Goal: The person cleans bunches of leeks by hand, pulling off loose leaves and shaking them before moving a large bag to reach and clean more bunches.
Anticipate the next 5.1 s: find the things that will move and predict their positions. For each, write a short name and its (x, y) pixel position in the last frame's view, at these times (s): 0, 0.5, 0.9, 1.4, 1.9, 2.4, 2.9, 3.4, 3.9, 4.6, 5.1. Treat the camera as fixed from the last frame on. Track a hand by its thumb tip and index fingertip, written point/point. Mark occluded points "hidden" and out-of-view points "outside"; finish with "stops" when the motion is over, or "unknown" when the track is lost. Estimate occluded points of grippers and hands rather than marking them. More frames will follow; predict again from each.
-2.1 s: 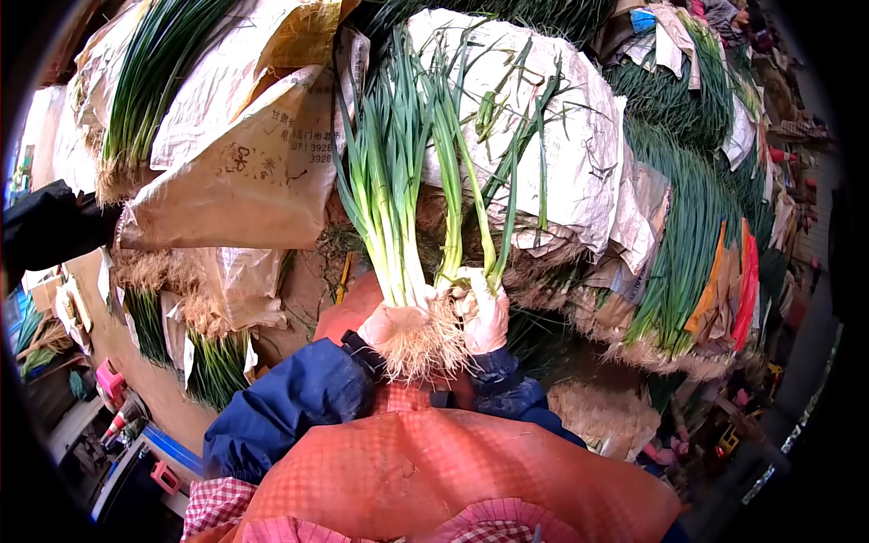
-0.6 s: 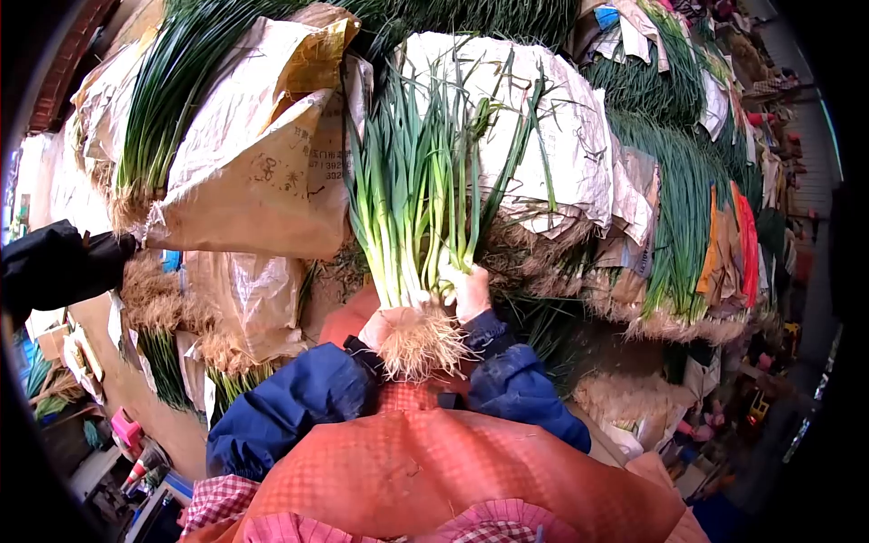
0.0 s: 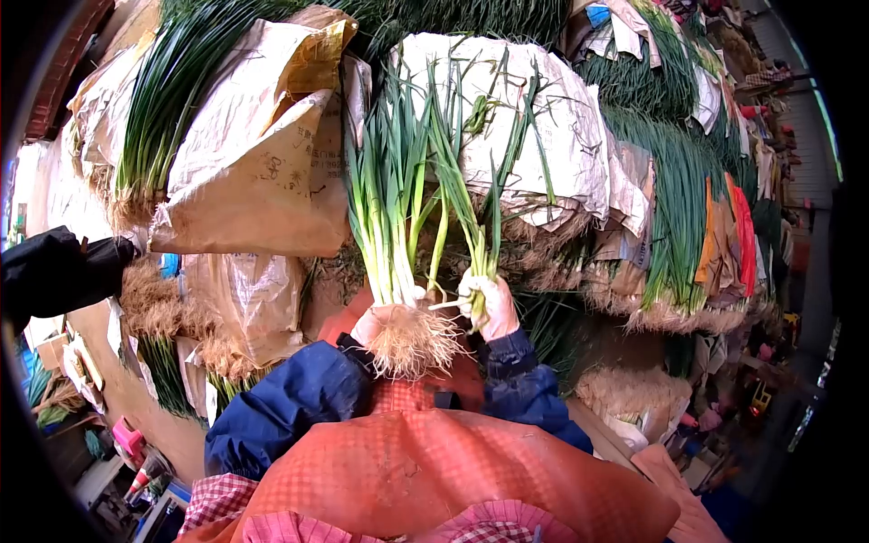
large bunch of leeks: (387, 224) (384, 230) (386, 237) (395, 231) (402, 243) (410, 240) (390, 224) (392, 224) (373, 222) (352, 225) (374, 282)
small handful of leeks: (475, 217) (479, 188) (488, 213) (587, 309) hidden hidden hidden hidden hidden hidden hidden
single leek: (418, 217) (427, 220) (453, 237) (460, 216) (450, 216) (451, 224) (586, 341) hidden hidden hidden hidden
left hand: (409, 313)/(426, 294) (381, 314)/(400, 299) (409, 326)/(425, 314) (398, 323)/(420, 310) (398, 335)/(422, 327) (426, 327)/(447, 321) (374, 342)/(406, 315) (355, 338)/(355, 319) (372, 311)/(380, 310) (335, 350)/(319, 328) (270, 404)/(266, 398)
right hand: (471, 276)/(469, 275) (457, 232)/(449, 239) (454, 275)/(447, 272) (552, 407)/(546, 396) (434, 297)/(439, 297) (473, 299)/(468, 294) (523, 401)/(540, 387) (372, 323)/(359, 315) (391, 255)/(401, 232) (466, 301)/(464, 279) (500, 168)/(476, 162)

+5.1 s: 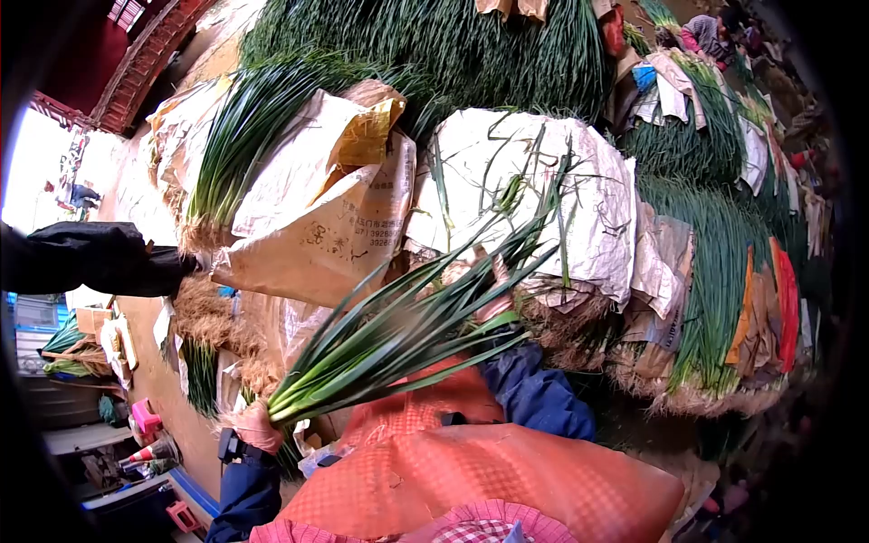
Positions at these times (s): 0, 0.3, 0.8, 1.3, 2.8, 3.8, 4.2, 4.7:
large bunch of leeks: (380, 339) (366, 339) (311, 344) (257, 340) (220, 375) (249, 415) (256, 412) (254, 404)
left hand: (275, 411)/(273, 406) (224, 382)/(218, 367) (179, 371)/(173, 355) (127, 402)/(120, 390) (76, 403)/(62, 399) (88, 419)/(75, 415) (91, 423)/(77, 419) (86, 411)/(72, 406)
right hand: (497, 255)/(478, 248) (667, 252)/(659, 242) (578, 303)/(568, 298) (447, 281)/(445, 266) (414, 255)/(398, 214) (457, 267)/(442, 247) (420, 275)/(427, 277) (465, 282)/(453, 261)

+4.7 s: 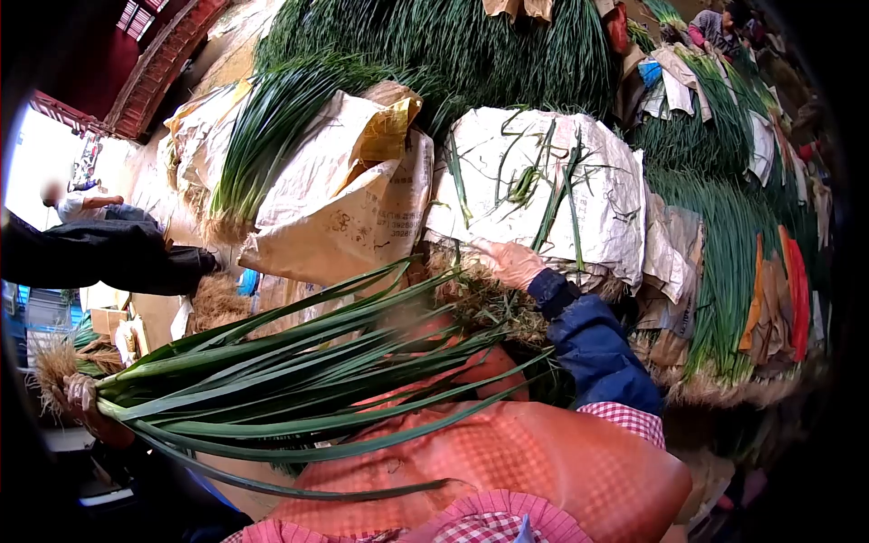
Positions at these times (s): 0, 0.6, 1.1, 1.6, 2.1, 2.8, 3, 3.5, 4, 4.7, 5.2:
large bunch of leeks: (278, 380) (268, 357) (256, 319) (257, 335) (255, 398) (228, 332) (226, 314) (241, 288) (287, 282) (250, 291) (197, 262)
left hand: (102, 383)/(88, 377) (109, 379)/(94, 371) (108, 350)/(92, 341) (110, 363)/(96, 361) (112, 402)/(93, 396) (107, 383)/(92, 372) (105, 371)/(94, 357) (98, 351)/(90, 336) (130, 322)/(120, 298) (96, 355)/(87, 332) (92, 353)/(84, 333)
right hand: (485, 259)/(473, 240) (557, 233)/(551, 239) (524, 306)/(531, 258) (464, 282)/(461, 256) (482, 237)/(478, 242) (520, 263)/(515, 274) (498, 304)/(494, 314) (428, 250)/(429, 250) (478, 235)/(476, 244) (474, 222)/(466, 224) (527, 349)/(532, 340)

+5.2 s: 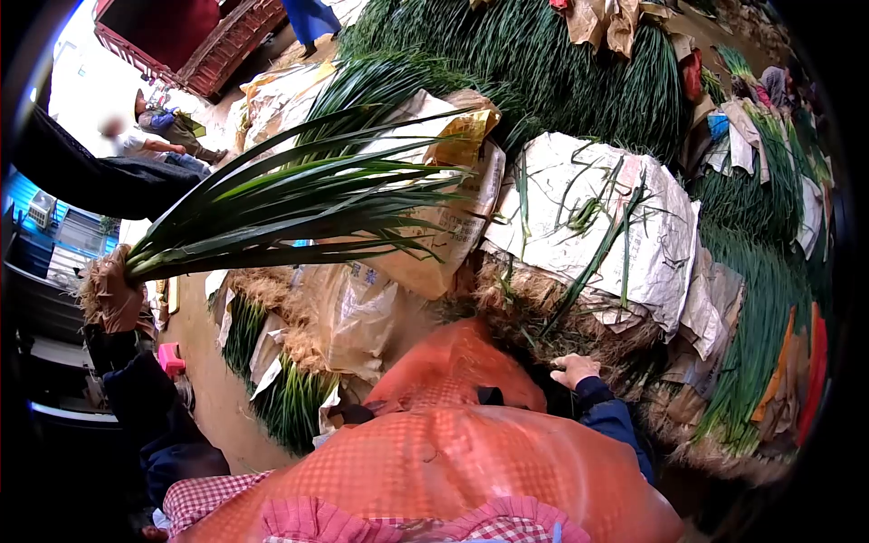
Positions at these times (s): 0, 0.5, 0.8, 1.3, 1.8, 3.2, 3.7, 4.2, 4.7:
large bunch of leeks: (272, 210) (297, 187) (294, 188) (287, 253) (283, 75) (344, 131) (346, 116) stops
loose leek leaf scraps: (597, 221) (597, 221) (597, 221) (597, 221) (597, 221) (597, 221) (591, 221) (554, 347) hidden
left hand: (129, 274)/(127, 252) (126, 258)/(120, 229) (135, 255)/(131, 230) (155, 289)/(155, 269) (176, 164)/(170, 152) (316, 154)/(304, 131) (364, 260)/(357, 238) (394, 256)/(384, 234) (402, 269)/(403, 250)
right hand: (558, 372)/(563, 365) (436, 258)/(439, 245) (456, 261)/(461, 263) (561, 354)/(570, 345) (557, 372)/(556, 372) (478, 327)/(494, 332) (593, 204)/(626, 205) (532, 356)/(529, 348) (640, 272)/(632, 282)

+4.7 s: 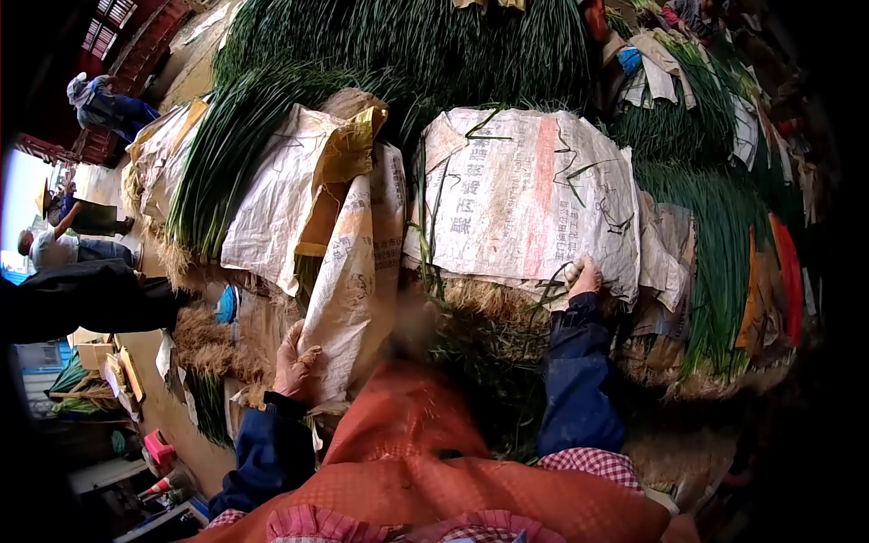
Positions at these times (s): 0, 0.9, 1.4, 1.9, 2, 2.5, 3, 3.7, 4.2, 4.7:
large white printed woven sack: (527, 201) (529, 197) (532, 196) (518, 202) (521, 202) (516, 192) (632, 264) (442, 275) (435, 287) (457, 274)
tan printed woven sack: (346, 292) (340, 288) (338, 284) (346, 284) (348, 283) (349, 296) (340, 287) (285, 224) hidden hidden
left hand: (317, 348)/(312, 324) (281, 348)/(274, 322) (280, 347)/(273, 320) (294, 354)/(286, 327) (301, 352)/(293, 328) (315, 361)/(304, 330) (303, 362)/(289, 328) (318, 359)/(324, 348) (297, 326)/(305, 308) (313, 325)/(325, 310)
right hand: (586, 253)/(580, 267) (570, 264)/(565, 264) (580, 221)/(580, 231) (567, 267)/(563, 267) (553, 264)/(552, 267) (558, 221)/(550, 219) (725, 323)/(730, 306) (430, 400)/(424, 355) (578, 408)/(574, 403) (567, 403)/(573, 381)

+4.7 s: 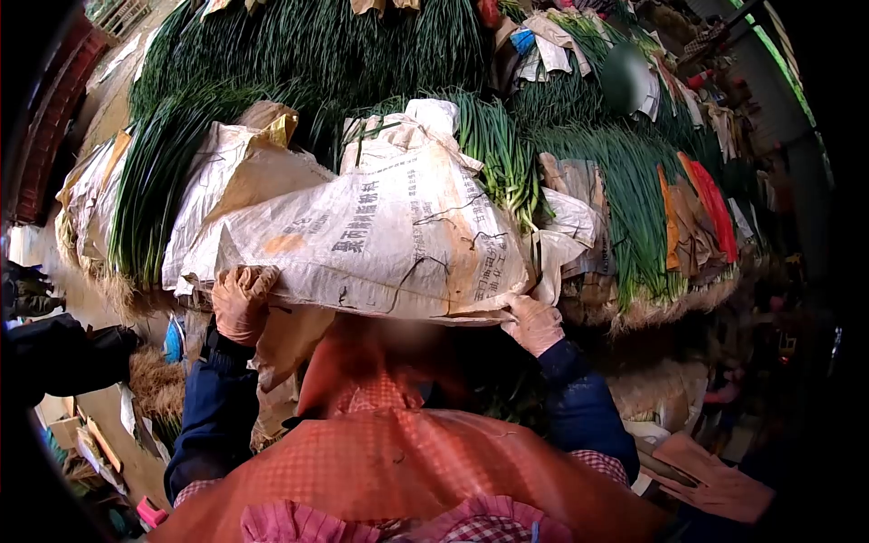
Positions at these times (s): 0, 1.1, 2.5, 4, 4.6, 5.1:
large white printed woven sack: (380, 244) (80, 331) (244, 383) hidden hidden hidden
crumpled beige woven sack: (380, 143) (380, 143) (380, 143) (339, 181) (300, 193) (299, 179)
folded white sack: (434, 118) (434, 118) (434, 118) (434, 118) (410, 143) (364, 140)
right hand: (505, 323)/(504, 301) (67, 191)/(68, 169) (258, 328)/(259, 325) (304, 303)/(300, 289) (403, 186)/(409, 192) (316, 252)/(320, 252)

